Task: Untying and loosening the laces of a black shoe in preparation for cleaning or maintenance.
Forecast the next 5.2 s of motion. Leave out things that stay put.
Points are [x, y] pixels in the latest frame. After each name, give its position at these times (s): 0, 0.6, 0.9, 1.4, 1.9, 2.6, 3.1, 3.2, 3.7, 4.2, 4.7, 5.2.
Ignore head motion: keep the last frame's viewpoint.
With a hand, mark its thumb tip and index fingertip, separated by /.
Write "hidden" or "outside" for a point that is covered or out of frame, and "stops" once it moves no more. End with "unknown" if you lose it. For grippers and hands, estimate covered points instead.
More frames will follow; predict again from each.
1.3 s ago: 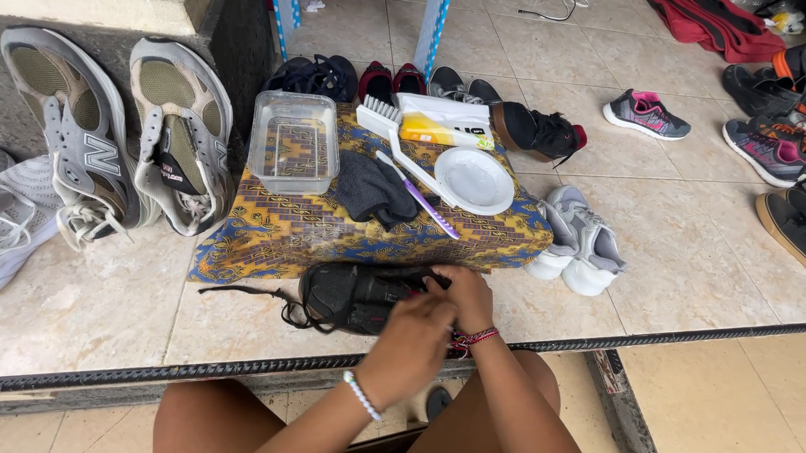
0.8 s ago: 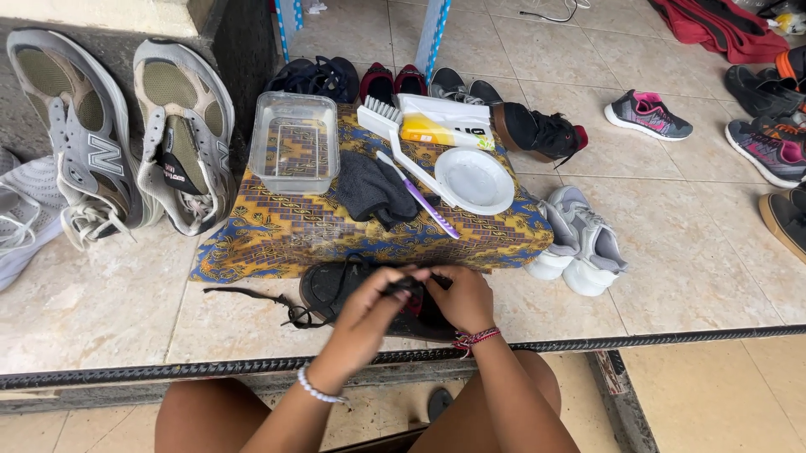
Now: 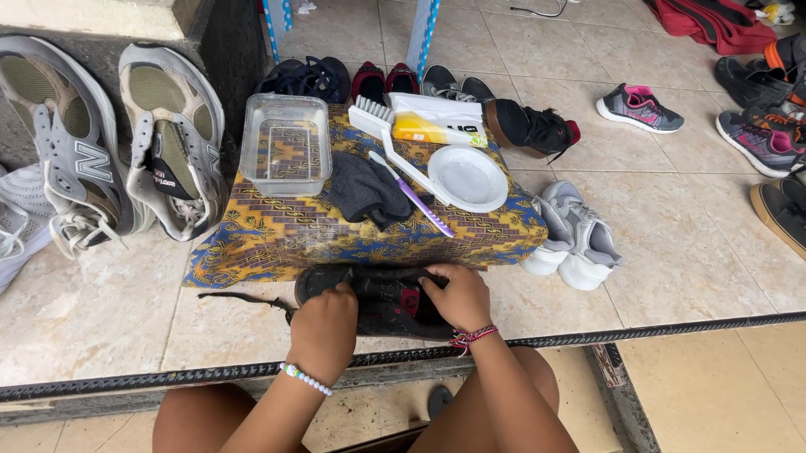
black shoe with red lining: [380, 303] [378, 300] [385, 303] [378, 305] [386, 304] [372, 298] [372, 303] [374, 302] [371, 305] [356, 315] [367, 313] [381, 318]
black shoelace: [280, 305] [334, 331] [339, 294] [344, 329] [371, 329] [433, 290] [420, 270] [433, 278] [437, 283] [478, 313] [382, 282] [391, 303]
left hand: [329, 318]/[337, 310] [434, 346]/[459, 338] [367, 279]/[371, 297] [328, 336]/[345, 320] [358, 329]/[381, 307] [441, 301]/[438, 287] [446, 256]/[444, 276] [458, 264]/[457, 280] [459, 270]/[463, 280] [507, 310]/[496, 310] [373, 347]/[363, 272] [393, 337]/[373, 285]
right hand: [420, 277]/[426, 272] [421, 277]/[425, 269] [420, 278]/[424, 274] [418, 278]/[425, 271] [419, 277]/[426, 270] [438, 300]/[424, 293] [430, 279]/[440, 296] [433, 279]/[442, 294] [410, 284]/[412, 283] [395, 283]/[398, 273] [397, 289]/[398, 273] [395, 308]/[378, 298]

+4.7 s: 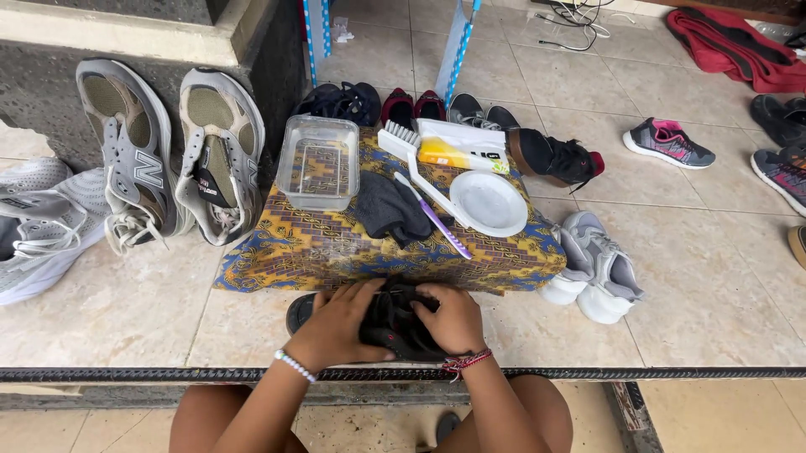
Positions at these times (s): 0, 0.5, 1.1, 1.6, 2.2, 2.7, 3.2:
black shoe with red lining: [384, 325] [397, 331] [405, 327] stops
black shoelace: [401, 297] [408, 318] [433, 177] [400, 207] [389, 194] stops
left hand: [388, 358]/[384, 285] [407, 351]/[391, 298] [412, 348]/[395, 292] [412, 341]/[406, 295] stops
right hand: [414, 304]/[416, 289] [412, 322]/[396, 311] [440, 151]/[425, 129] [415, 277]/[398, 261] [425, 212]/[431, 144] [447, 253]/[438, 217] [467, 245]/[464, 228]

